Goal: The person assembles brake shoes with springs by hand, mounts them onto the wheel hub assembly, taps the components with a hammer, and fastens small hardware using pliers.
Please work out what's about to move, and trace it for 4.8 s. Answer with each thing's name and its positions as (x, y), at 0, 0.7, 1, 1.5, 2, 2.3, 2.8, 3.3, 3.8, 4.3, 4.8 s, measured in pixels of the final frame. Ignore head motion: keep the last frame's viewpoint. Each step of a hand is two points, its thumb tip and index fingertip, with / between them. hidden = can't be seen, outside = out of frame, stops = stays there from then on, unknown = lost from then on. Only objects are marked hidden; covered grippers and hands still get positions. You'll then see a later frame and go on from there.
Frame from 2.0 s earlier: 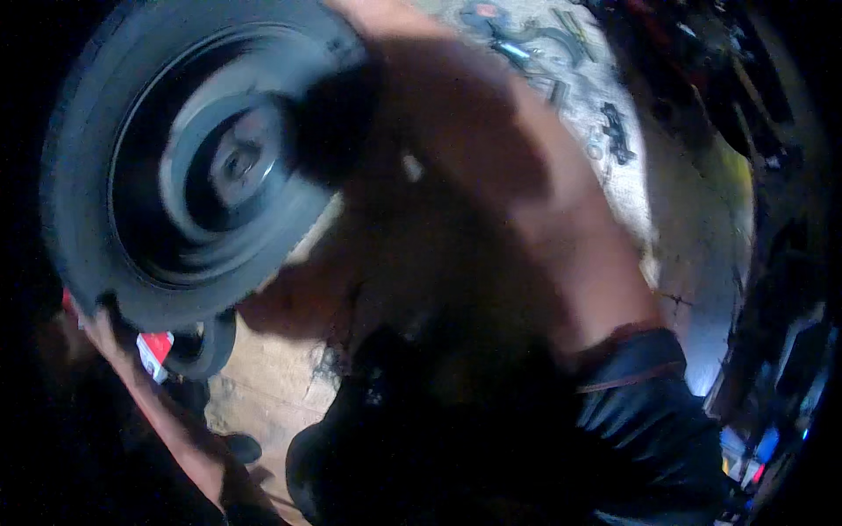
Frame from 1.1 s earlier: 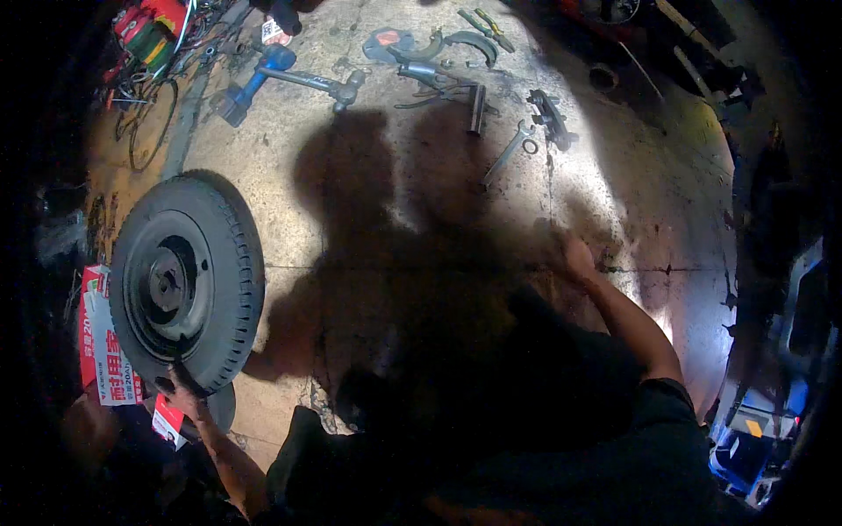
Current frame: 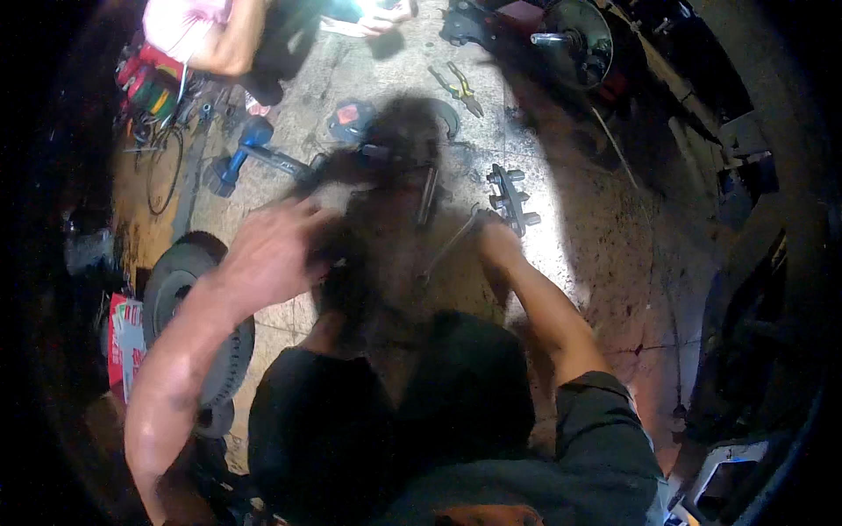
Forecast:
curved brake shoe, yellowish side: (388, 123) (388, 123) (388, 123) (388, 123) (388, 123) (388, 123) (393, 115) (395, 127) (372, 104) (409, 134) (419, 143)
curved brake shoe, gray: (447, 114) (447, 114) (447, 114) (447, 114) (447, 114) (447, 114) (439, 111) (475, 165) (475, 147) (469, 163) (470, 168)
left hand: (326, 253)/(333, 216) (563, 41)/(556, 39) (564, 40)/(553, 36) (418, 209)/(426, 193) (397, 224)/(409, 211) (390, 203)/(393, 183) (393, 130)/(392, 115) (397, 151)/(385, 136) (376, 115)/(376, 104) (420, 118)/(439, 126) (435, 119)/(448, 132)
right hand: (487, 236)/(488, 230) (477, 271)/(503, 261) (480, 264)/(495, 259) (481, 260)/(494, 256) (473, 252)/(496, 250) (512, 217)/(524, 215) (459, 143)/(474, 145) (456, 204)/(457, 206) (464, 189)/(460, 167) (502, 144)/(494, 145) (504, 146)/(500, 138)

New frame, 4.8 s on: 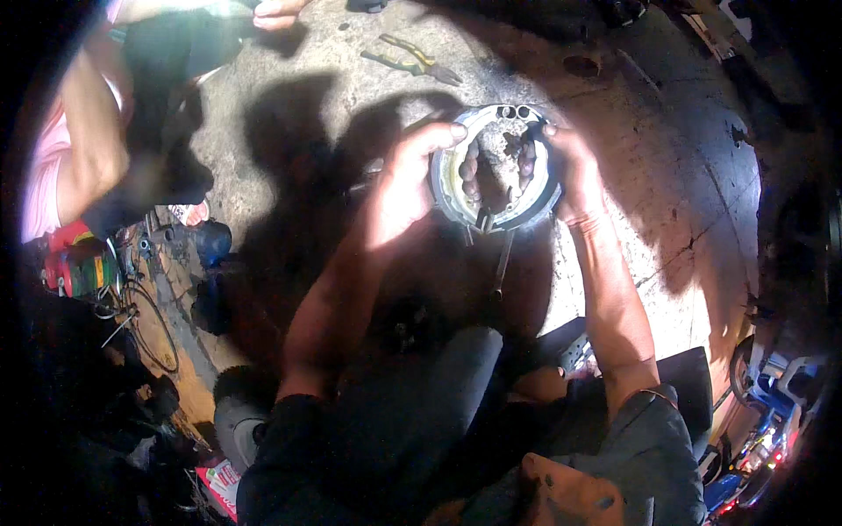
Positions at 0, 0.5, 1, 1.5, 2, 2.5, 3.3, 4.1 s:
curved brake shoe, yellowish side: (449, 174) (462, 220) (478, 186) (491, 173) (470, 164) (473, 183) (473, 189) (454, 185)
curved brake shoe, gray: (542, 188) (528, 235) (516, 247) (509, 250) (504, 253) (520, 216) (500, 223) (493, 199)
left hand: (454, 131)/(474, 140) (469, 203)/(485, 206) (467, 250)/(462, 231) (463, 233)/(465, 215) (454, 181)/(462, 175) (454, 179)/(465, 182) (449, 183)/(451, 178) (429, 179)/(432, 172)
right hand: (549, 130)/(528, 116) (519, 184)/(509, 173) (536, 189)/(514, 193) (538, 198)/(506, 195) (499, 201)/(488, 209) (476, 194)/(473, 160) (487, 170)/(493, 178) (490, 239)/(488, 214)

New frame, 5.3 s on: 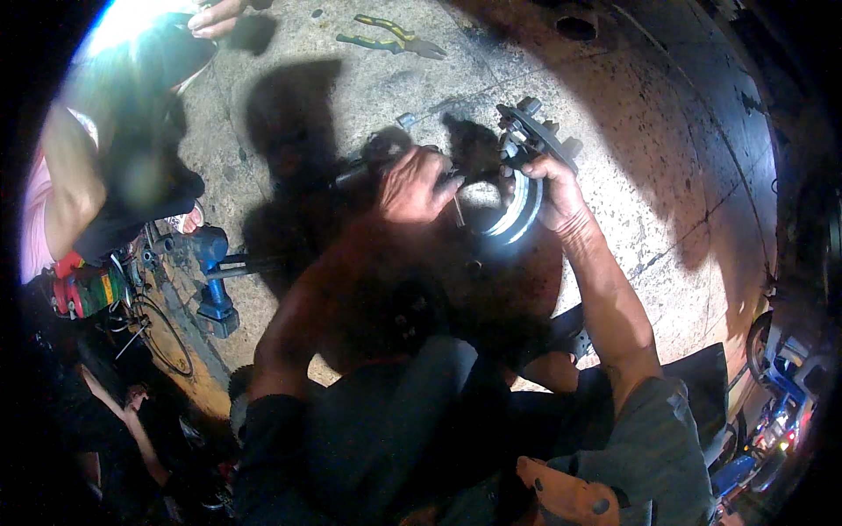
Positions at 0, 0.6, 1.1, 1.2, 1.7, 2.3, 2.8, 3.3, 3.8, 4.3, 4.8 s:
curved brake shoe, yellowish side: hidden hidden hidden hidden hidden (438, 122) (438, 122) (453, 148) (421, 135) (418, 146) (425, 145)
curved brake shoe, gray: (522, 208) (502, 199) (494, 218) (495, 219) (497, 222) (492, 205) (487, 212) (499, 206) (500, 205) (493, 213) (489, 217)
small coil spring: hidden hidden hidden hidden hidden hidden hidden (462, 131) (460, 142) (454, 151) (455, 158)
left hand: (458, 188)/(452, 167) (455, 149)/(462, 148) (468, 166)/(480, 163) (471, 182)/(480, 165) (475, 190)/(486, 180) (460, 176)/(465, 168) (466, 178)/(463, 165) (460, 177)/(453, 121) (434, 169)/(427, 112) (422, 168)/(420, 135) (433, 167)/(431, 128)
right hand: (530, 164)/(509, 155) (501, 156)/(492, 149) (479, 170)/(482, 144) (482, 172)/(484, 145) (486, 175)/(488, 143) (493, 134)/(474, 145) (479, 139)/(470, 142) (493, 140)/(484, 112) (492, 137)/(480, 136) (484, 146)/(474, 146) (479, 157)/(467, 140)

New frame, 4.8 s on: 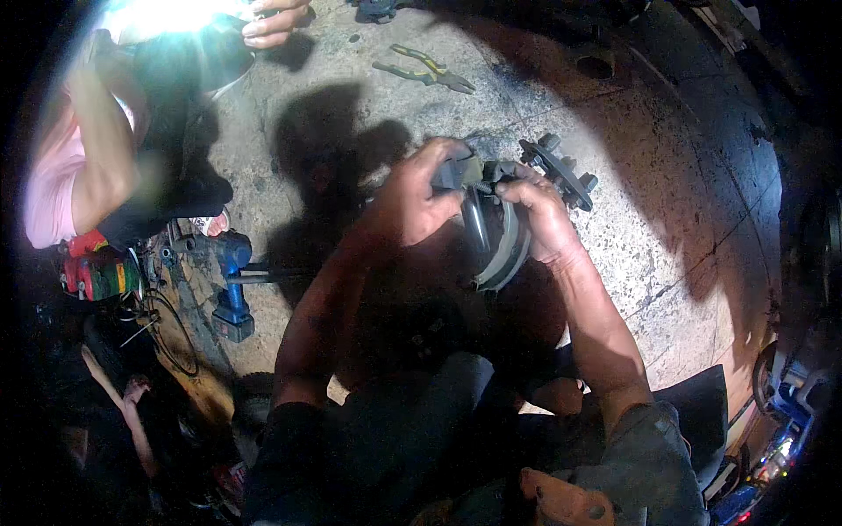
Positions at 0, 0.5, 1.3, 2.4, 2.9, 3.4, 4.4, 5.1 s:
curved brake shoe, yellowish side: (457, 174) (448, 180) (454, 163) (431, 229) (443, 244) (460, 245) (427, 236) (420, 228)
curved brake shoe, gray: (509, 243) (505, 245) (496, 254) (510, 239) (512, 227) (507, 225) (511, 240) (507, 227)
small coil spring: (482, 188) (477, 190) hidden (463, 197) (469, 202) (480, 204) (468, 212) hidden
left hand: (462, 194)/(462, 158) (450, 202)/(451, 165) (472, 235)/(466, 209) (447, 201)/(457, 184) (457, 207)/(463, 209) (472, 210)/(477, 217) (455, 201)/(462, 193) (464, 214)/(474, 188)
right hand: (503, 188)/(492, 171) (496, 186)/(487, 179) (491, 181)/(465, 188) (488, 213)/(486, 189) (508, 181)/(490, 189) (505, 177)/(494, 179) (484, 201)/(479, 185) (494, 177)/(477, 198)

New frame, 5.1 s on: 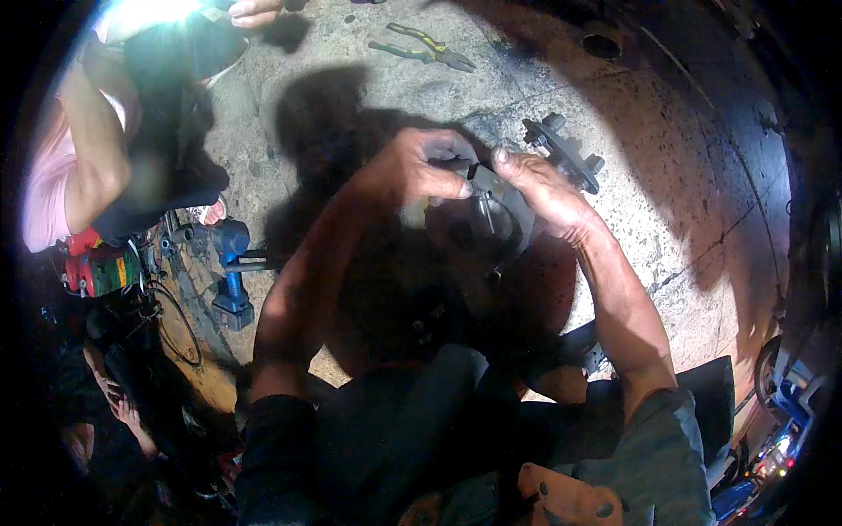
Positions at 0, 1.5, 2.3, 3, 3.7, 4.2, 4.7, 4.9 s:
curved brake shoe, yellowish side: (418, 210) (457, 126) outside outside outside outside outside outside
curved brake shoe, gray: (510, 210) (510, 160) (508, 92) (550, 5) (552, 14) outside stops
left hand: (465, 196)/(476, 169) (449, 146)/(439, 120) (483, 9)/(484, 7) outside outside outside outside outside
right hand: (497, 157)/(479, 179) (504, 157)/(504, 143) (587, 44)/outside outside outside outside outside outside

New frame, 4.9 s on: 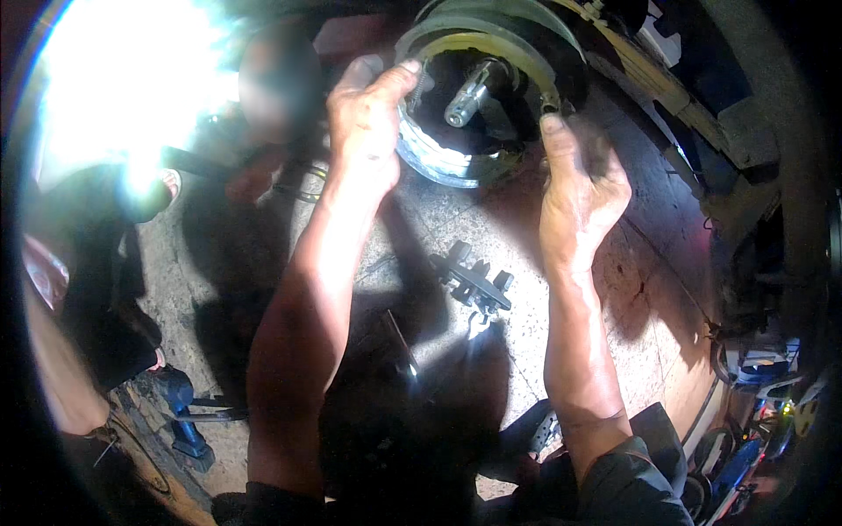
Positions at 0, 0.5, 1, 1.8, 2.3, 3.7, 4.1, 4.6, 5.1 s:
curved brake shoe, yellowish side: (497, 36) (517, 31) (549, 36) (582, 44) (517, 25) (506, 32) stops
curved brake shoe, gray: (445, 163) (445, 137) (415, 113) (428, 95) (435, 134) (477, 150) (481, 140) (471, 146) (477, 147)
left hand: (415, 68)/(411, 59) (429, 28)/(414, 16) outside (430, 1)/outside (430, 21)/(412, 20) (435, 93)/(409, 97) (427, 115)/(420, 110) (434, 93)/(408, 93) (436, 93)/(424, 94)
right hand: (557, 123)/(563, 120) (556, 110)/(578, 112) (557, 87)/(595, 71) (558, 98)/(601, 76) (555, 88)/(591, 60) (483, 140)/(497, 129) (464, 131)/(477, 115) (502, 139)/(503, 122) (495, 145)/(505, 120)

